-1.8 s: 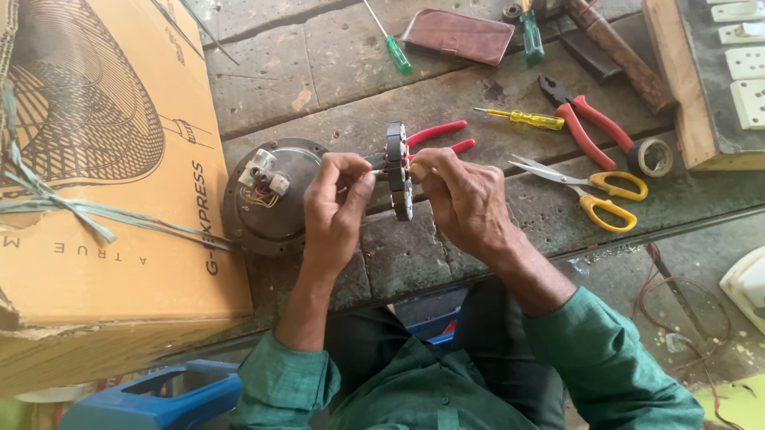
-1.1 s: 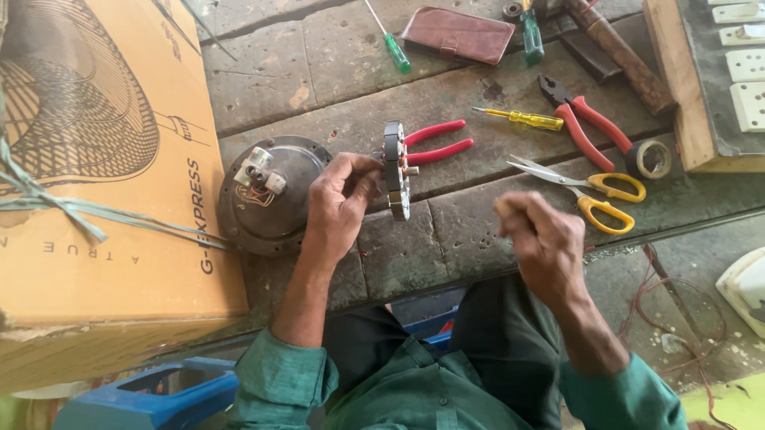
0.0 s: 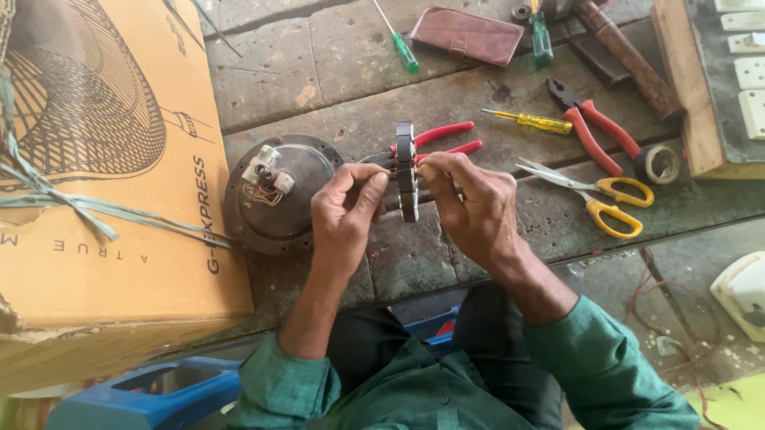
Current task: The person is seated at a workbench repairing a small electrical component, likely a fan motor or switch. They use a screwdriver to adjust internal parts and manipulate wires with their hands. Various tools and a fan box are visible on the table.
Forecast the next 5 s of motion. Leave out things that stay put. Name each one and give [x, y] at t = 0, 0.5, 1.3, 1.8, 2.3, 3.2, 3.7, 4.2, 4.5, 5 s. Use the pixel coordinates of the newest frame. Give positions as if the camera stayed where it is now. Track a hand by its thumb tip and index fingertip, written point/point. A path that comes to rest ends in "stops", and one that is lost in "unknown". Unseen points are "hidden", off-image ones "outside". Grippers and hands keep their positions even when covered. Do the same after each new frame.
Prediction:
thin copper wire: [416, 172] [430, 175] [480, 227] [414, 171] [432, 176] [445, 220] [414, 170] [447, 196] [455, 233] [453, 245]
left hand: [383, 179]/[388, 178] [388, 173]/[388, 166] [454, 243]/[459, 221] [383, 174]/[384, 174] [389, 173]/[389, 171] [455, 253]/[458, 238] [382, 174]/[385, 176] [387, 179]/[389, 173] [388, 178]/[391, 172] [397, 189]/[394, 175]
right hand: [425, 171]/[427, 162] [444, 168]/[444, 164] [519, 227]/[514, 226] [422, 167]/[424, 160] [445, 173]/[443, 166] [460, 204]/[455, 198] [423, 168]/[425, 160] [478, 207]/[479, 200] [493, 273]/[493, 266] [493, 313]/[485, 298]

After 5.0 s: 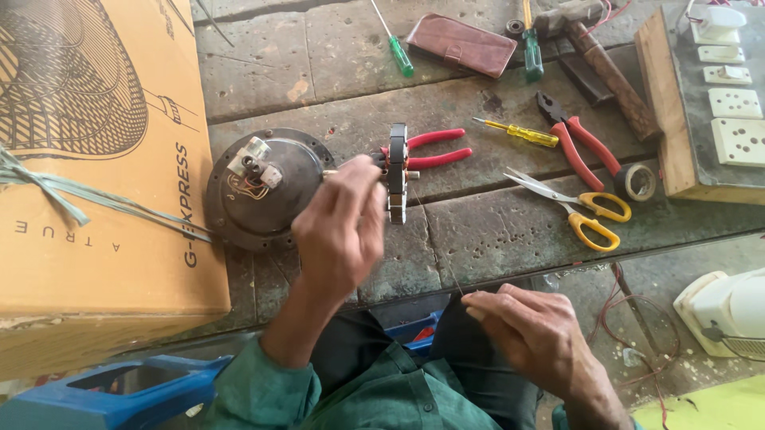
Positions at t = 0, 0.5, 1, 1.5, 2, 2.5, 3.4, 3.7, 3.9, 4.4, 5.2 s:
fan motor stator with shaft: [398, 173] [398, 173] [396, 177] [395, 173] [393, 173] [394, 174] [382, 177] stops
thin copper wire: [440, 246] [417, 198] [408, 172] [436, 186] [447, 205] [451, 209] [442, 217] [442, 211] [445, 214] [443, 230] [408, 218]
left hand: [386, 188]/[384, 174] [405, 212]/[408, 204] [376, 173]/[377, 171] [377, 179]/[381, 166] [376, 186]/[381, 166] [377, 195]/[380, 167] [365, 201]/[365, 161] [365, 193]/[362, 160] [364, 204]/[360, 164] [417, 240]/[427, 210] [417, 245]/[419, 233]
right hand: [477, 314]/[470, 299] [425, 181]/[423, 175] [417, 169]/[417, 164] [468, 196]/[466, 192] [484, 227]/[487, 221] [495, 236]/[497, 228] [486, 236]/[487, 231] [482, 229]/[482, 226] [482, 233]/[484, 229] [500, 270]/[496, 265] [417, 200]/[413, 201]

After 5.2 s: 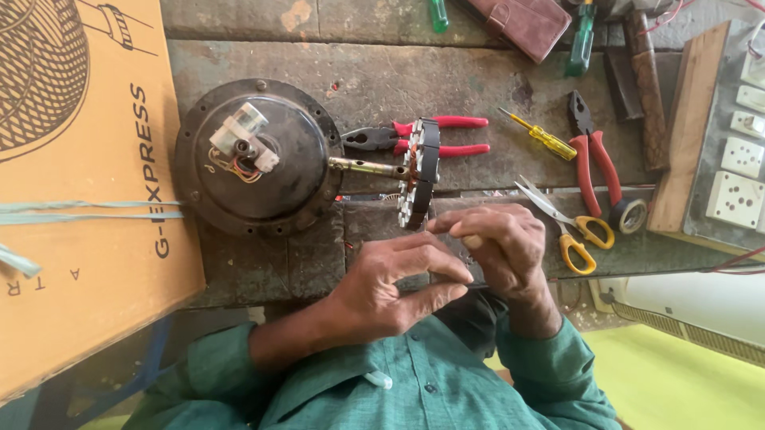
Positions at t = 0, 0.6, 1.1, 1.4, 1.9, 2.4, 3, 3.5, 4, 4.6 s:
fan motor stator with shaft: [418, 173] [427, 174] [423, 180] [424, 180] [425, 178] [443, 180] [441, 177] [436, 179] [429, 177] [445, 180]
thin copper wire: [451, 251] [437, 207] [444, 191] [461, 192] [476, 219] [475, 253] [450, 205] [453, 188] [471, 207] [513, 268]
left hand: [457, 294]/[463, 281] [405, 216]/[408, 208] [404, 193]/[407, 184] [404, 191]/[408, 179] [401, 179]/[406, 169] [486, 294]/[491, 281] [414, 214]/[414, 210] [409, 187]/[411, 183] [407, 184]/[411, 176] [486, 285]/[506, 267]
right hand: [464, 227]/[459, 227] [461, 204]/[462, 198] [463, 191]/[463, 183] [484, 195]/[483, 189] [511, 246]/[510, 240] [492, 244]/[491, 237] [462, 205]/[466, 200] [470, 190]/[470, 183] [498, 229]/[499, 223] [540, 288]/[536, 288]

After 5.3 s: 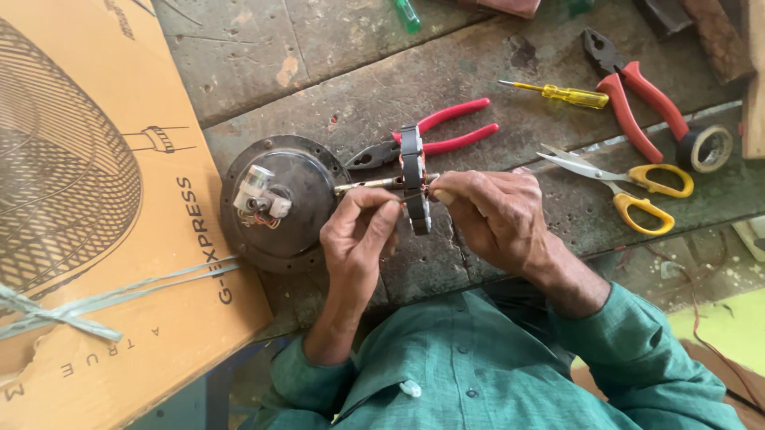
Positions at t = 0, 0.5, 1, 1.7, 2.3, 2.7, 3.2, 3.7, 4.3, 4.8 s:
thin copper wire: [427, 191] [454, 191] [477, 241] [434, 202] [440, 186] [477, 207] [480, 270] [436, 195] [448, 185] [478, 212]
left hand: [391, 208]/[393, 203] [398, 196]/[402, 191] [396, 217]/[389, 203] [395, 213]/[399, 207] [398, 197]/[399, 195] [396, 192]/[399, 189] [464, 256]/[468, 242] [397, 205]/[399, 201] [399, 193]/[402, 189] [396, 188]/[402, 180]
right hand: [443, 195]/[442, 183] [479, 196]/[481, 190] [534, 302]/[527, 285] [447, 205]/[450, 196] [452, 188]/[452, 179] [520, 224]/[521, 220] [535, 308]/[527, 300] [447, 194]/[449, 187] [468, 183]/[467, 178] [526, 239]/[526, 234]

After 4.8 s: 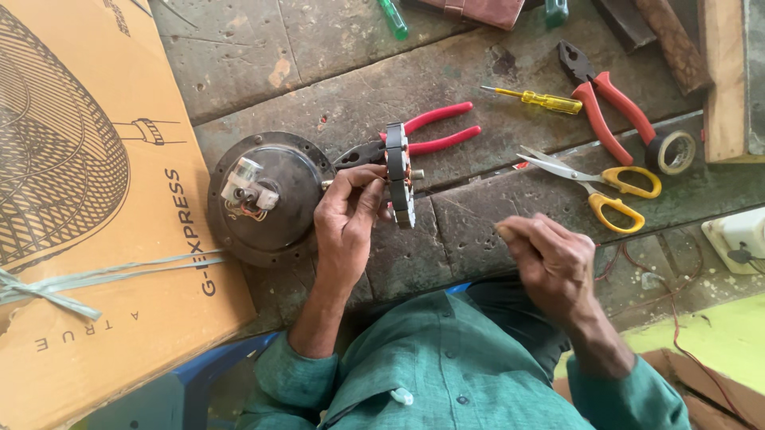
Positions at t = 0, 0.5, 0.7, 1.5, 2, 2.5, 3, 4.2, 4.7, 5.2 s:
fan motor stator with shaft: [399, 176] [389, 175] [389, 175] [389, 182] [385, 178] [380, 179] [379, 181] [387, 179] stops
thin copper wire: [457, 207] [442, 235] [408, 205] [409, 180] [444, 205] [457, 236] [395, 207] [408, 182] [437, 190] [457, 218]
left hand: [377, 182]/[384, 174] [454, 278]/[458, 258] [393, 224]/[392, 219] [372, 185]/[377, 184] [366, 185]/[369, 178] [449, 270]/[449, 253] [368, 219]/[371, 210] [374, 185]/[378, 181] [375, 183]/[381, 181] [361, 189]/[357, 184]
right hand: [502, 234]/[502, 228] [461, 232]/[458, 227] [429, 194]/[430, 192] [420, 180]/[418, 171] [496, 228]/[492, 225] [484, 223]/[477, 224] [409, 204]/[405, 198] [424, 175]/[419, 170] [474, 196]/[471, 192] [501, 255]/[498, 247]

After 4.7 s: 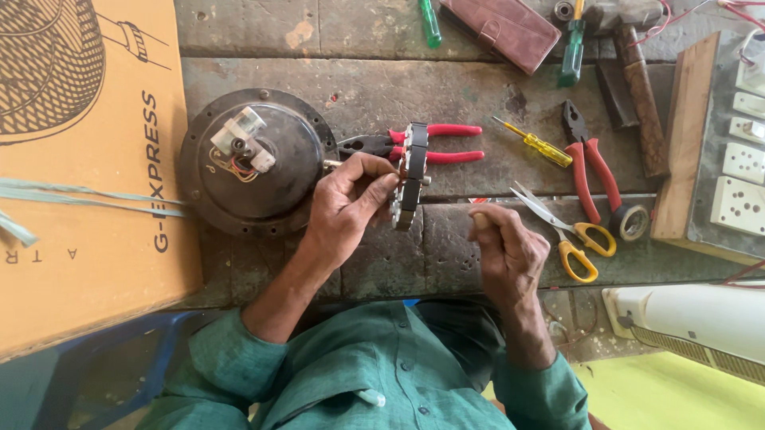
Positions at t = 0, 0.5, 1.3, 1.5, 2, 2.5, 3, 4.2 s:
fan motor stator with shaft: [410, 177] [412, 176] [405, 170] [400, 173] [400, 173] [398, 168] [413, 172] [415, 173]
thin copper wire: [448, 201] [455, 231] [417, 196] [421, 178] [436, 193] [450, 254] [423, 199] [440, 182]
left hand: [393, 178]/[396, 178] [383, 180]/[379, 174] [387, 194]/[391, 189] [380, 179]/[384, 180] [385, 179]/[387, 173] [413, 241]/[411, 216] [398, 205]/[401, 198] [392, 175]/[394, 174]
right hand: [478, 215]/[477, 210] [489, 275]/[489, 267] [439, 185]/[435, 180] [434, 177]/[433, 170] [468, 202]/[466, 199] [487, 301]/[484, 293] [444, 192]/[443, 187] [460, 187]/[457, 181]

